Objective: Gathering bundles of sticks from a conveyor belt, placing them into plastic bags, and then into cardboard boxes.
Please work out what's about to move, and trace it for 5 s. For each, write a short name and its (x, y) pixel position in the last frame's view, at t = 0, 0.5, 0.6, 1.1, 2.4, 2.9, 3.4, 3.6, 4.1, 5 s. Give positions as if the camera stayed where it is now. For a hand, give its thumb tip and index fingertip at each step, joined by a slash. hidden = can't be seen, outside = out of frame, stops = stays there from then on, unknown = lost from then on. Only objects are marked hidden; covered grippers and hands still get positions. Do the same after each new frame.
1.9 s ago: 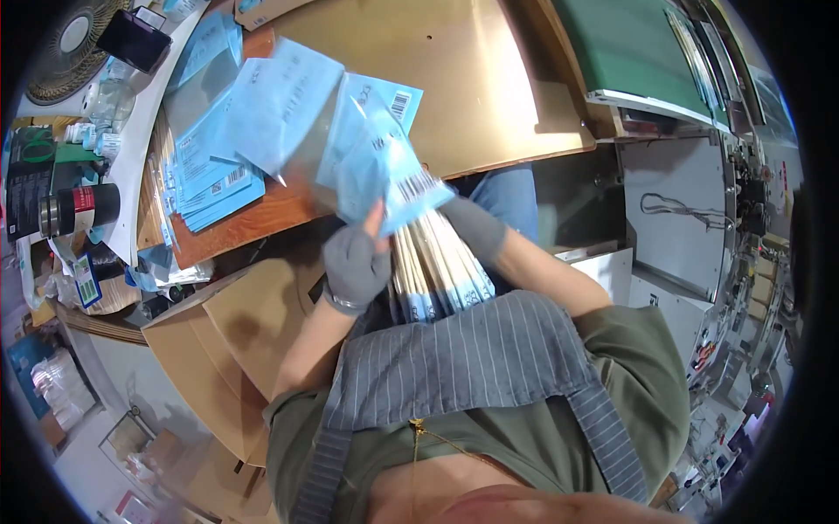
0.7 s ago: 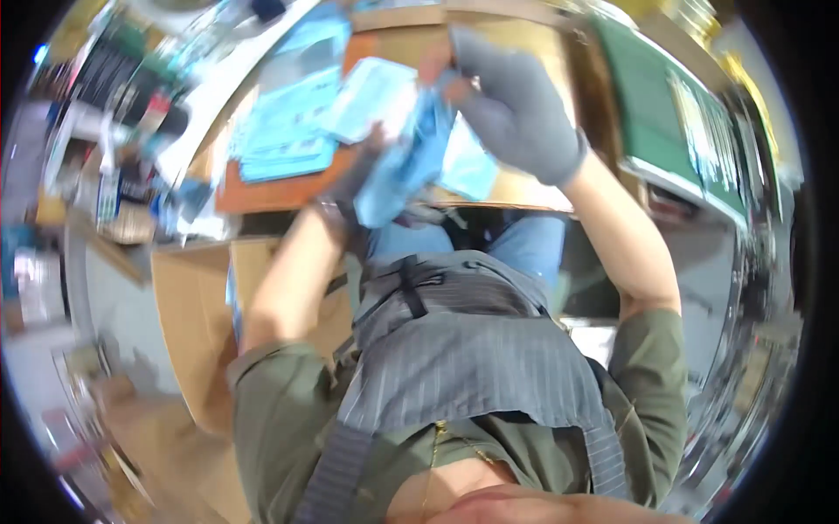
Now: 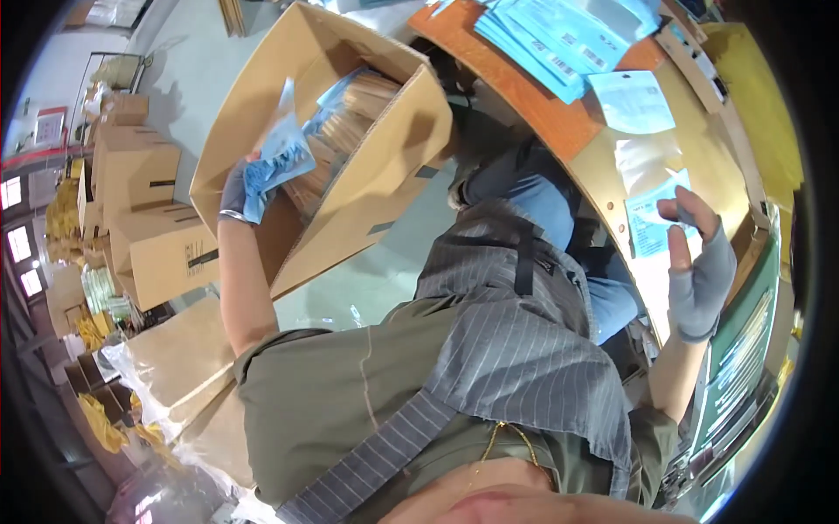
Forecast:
bundle of wrapped chopsticks: hidden hidden hidden (693, 214) (693, 214) (693, 214) (681, 186) (697, 204) stops
left hand: (254, 153)/(267, 151) (297, 108)/(294, 102) (396, 67)/(391, 54) (615, 162)/(643, 130) (674, 185)/(683, 156) (677, 195)/(681, 169) (681, 188)/(683, 164) (684, 192)/(685, 164) (681, 182)/(682, 152) (679, 181)/(681, 149)
right hand: (677, 230)/(680, 192) (642, 214)/(647, 193) (654, 227)/(667, 217) (636, 257)/(658, 259) (627, 246)/(655, 249) (690, 241)/(716, 253) (699, 209)/(700, 209) (696, 247)/(701, 251) (652, 266)/(668, 272) (651, 264)/(667, 271)

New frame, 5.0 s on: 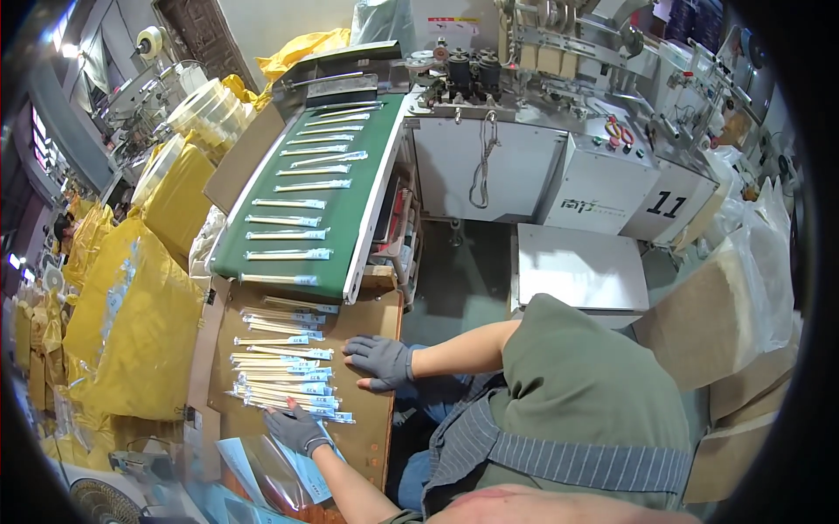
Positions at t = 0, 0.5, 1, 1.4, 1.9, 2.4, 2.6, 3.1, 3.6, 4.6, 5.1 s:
blue and clear plastic bag: (278, 472) (278, 472) (278, 472) (278, 472) (278, 472) (278, 472) (278, 472) (278, 472) (278, 472) (278, 472) (313, 466)
bundle of wrapped chopsticks: (285, 381) (285, 381) (285, 381) (285, 381) (285, 381) (285, 381) (285, 381) (286, 371) (281, 379) (431, 418) (428, 441)

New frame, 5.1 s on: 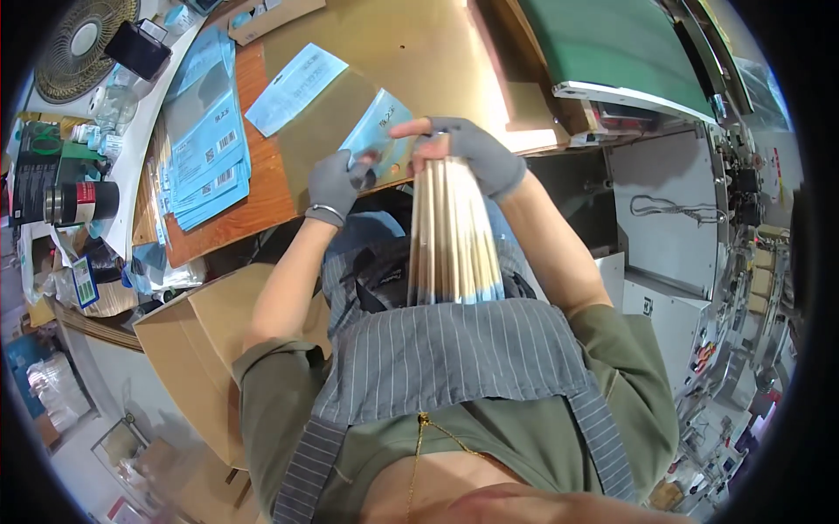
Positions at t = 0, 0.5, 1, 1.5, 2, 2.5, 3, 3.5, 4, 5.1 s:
blue and clear plastic bag: (334, 115) (321, 95) (399, 159) (446, 90) (334, 57) (313, 146) (184, 327) (250, 411) hidden hidden
bundle of wrapped chopsticks: (450, 229) (421, 236) (431, 180) (450, 98) (336, 78) (306, 152) (167, 310) (257, 406) hidden hidden
left hand: (367, 157)/(350, 172) (378, 183)/(374, 151) (369, 151)/(373, 127) (281, 89)/(269, 88) (238, 42)/(229, 58) (241, 131)/(308, 134) (161, 353)/(173, 310) (249, 393)/(250, 389) (280, 153)/(261, 135) (325, 83)/(296, 73)
right hand: (430, 146)/(401, 146) (387, 156)/(372, 167) (443, 120)/(459, 104) outside/(449, 6) outside (351, 66)/(340, 64) (315, 262)/(271, 253) (310, 205)/(288, 200) (396, 160)/(400, 133) (390, 159)/(394, 130)

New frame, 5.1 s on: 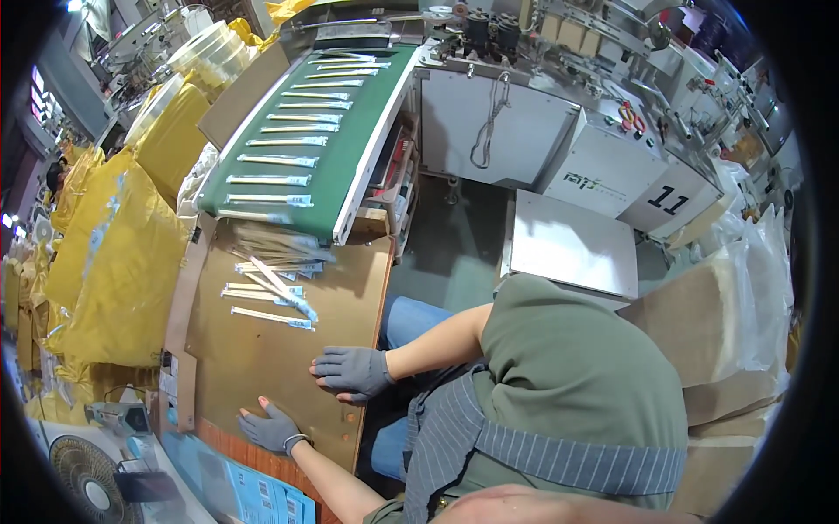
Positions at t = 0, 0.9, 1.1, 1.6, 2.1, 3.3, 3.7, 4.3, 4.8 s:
bundle of wrapped chopsticks: (273, 278) (273, 278) (273, 278) (270, 287) (258, 360) stops
left hand: (259, 400)/(239, 412) (261, 401)/(241, 413) (262, 399)/(244, 412) (269, 387)/(249, 404) (259, 383)/(241, 393) (263, 379)/(239, 394) stops
right hand: (343, 397)/(321, 382) (345, 396)/(325, 381) (343, 396)/(324, 381) (262, 298)/(254, 247) (257, 325)/(256, 309) (333, 336)/(325, 319) stops

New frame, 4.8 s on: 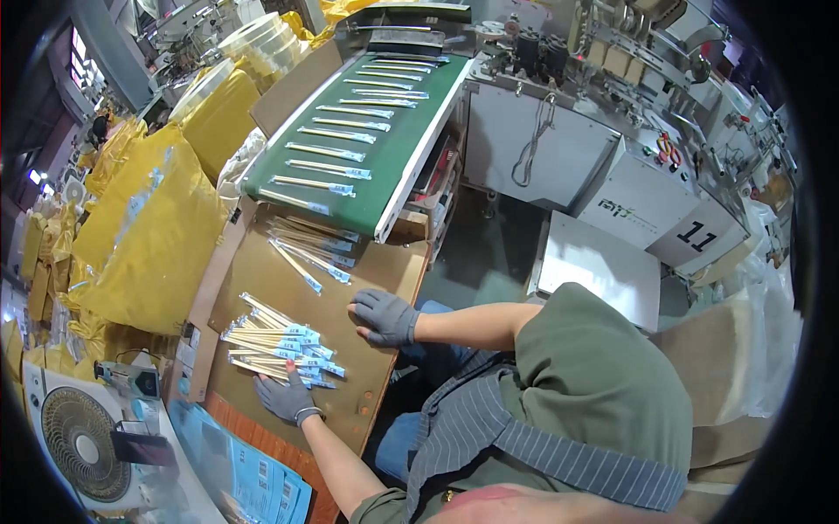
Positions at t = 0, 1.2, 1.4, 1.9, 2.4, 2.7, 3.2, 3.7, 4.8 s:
bundle of wrapped chopsticks: (279, 345) (279, 345) (279, 345) (279, 345) (297, 331) (300, 341) (262, 366) (397, 418) (398, 423)
blue and clear plastic bag: hidden hidden hidden hidden (223, 462) (223, 462) (223, 462) (223, 462) (249, 478)
left hand: (288, 363)/(258, 374) (298, 362)/(266, 366) (301, 365)/(267, 368) (306, 359)/(270, 364) (246, 335)/(265, 328) (253, 339)/(273, 330) (290, 379)/(256, 363) (367, 419)/(366, 397) (278, 508)/(280, 510)
right hand: (363, 330)/(353, 309) (355, 218)/(345, 190) (383, 103)/(401, 83) (304, 220)/(298, 190) (267, 332)/(278, 295) (269, 340)/(281, 330) (274, 385)/(229, 340) (321, 429)/(323, 432) (325, 405)/(340, 411)

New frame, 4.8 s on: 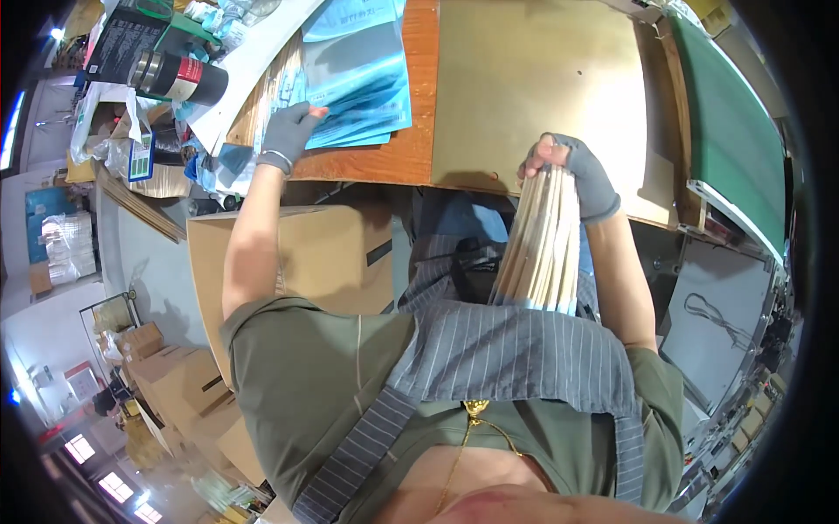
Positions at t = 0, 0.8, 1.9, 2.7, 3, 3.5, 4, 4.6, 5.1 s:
bundle of wrapped chopsticks: (541, 238) (544, 238) (519, 244) (551, 148) (530, 91) (281, 249) (296, 291) hidden hidden
blue and clear plastic bag: (351, 68) (346, 63) (501, 100) (560, 146) (543, 81) (262, 300) (278, 296) hidden hidden
left hand: (323, 114)/(319, 116) (328, 93)/(320, 94) (485, 139)/(482, 117) (509, 113)/(500, 99) (380, 66)/(409, 100) (244, 253)/(278, 211) (293, 279)/(297, 284) (371, 267)/(365, 256) (455, 232)/(453, 225)
right hand: (547, 147)/(539, 166) (554, 144)/(546, 164) (507, 160)/(486, 138) (634, 114)/(635, 112) (607, 7)/(600, 7) (343, 325)/(308, 326) (438, 155)/(424, 131) (429, 180)/(411, 148) (469, 182)/(470, 147)

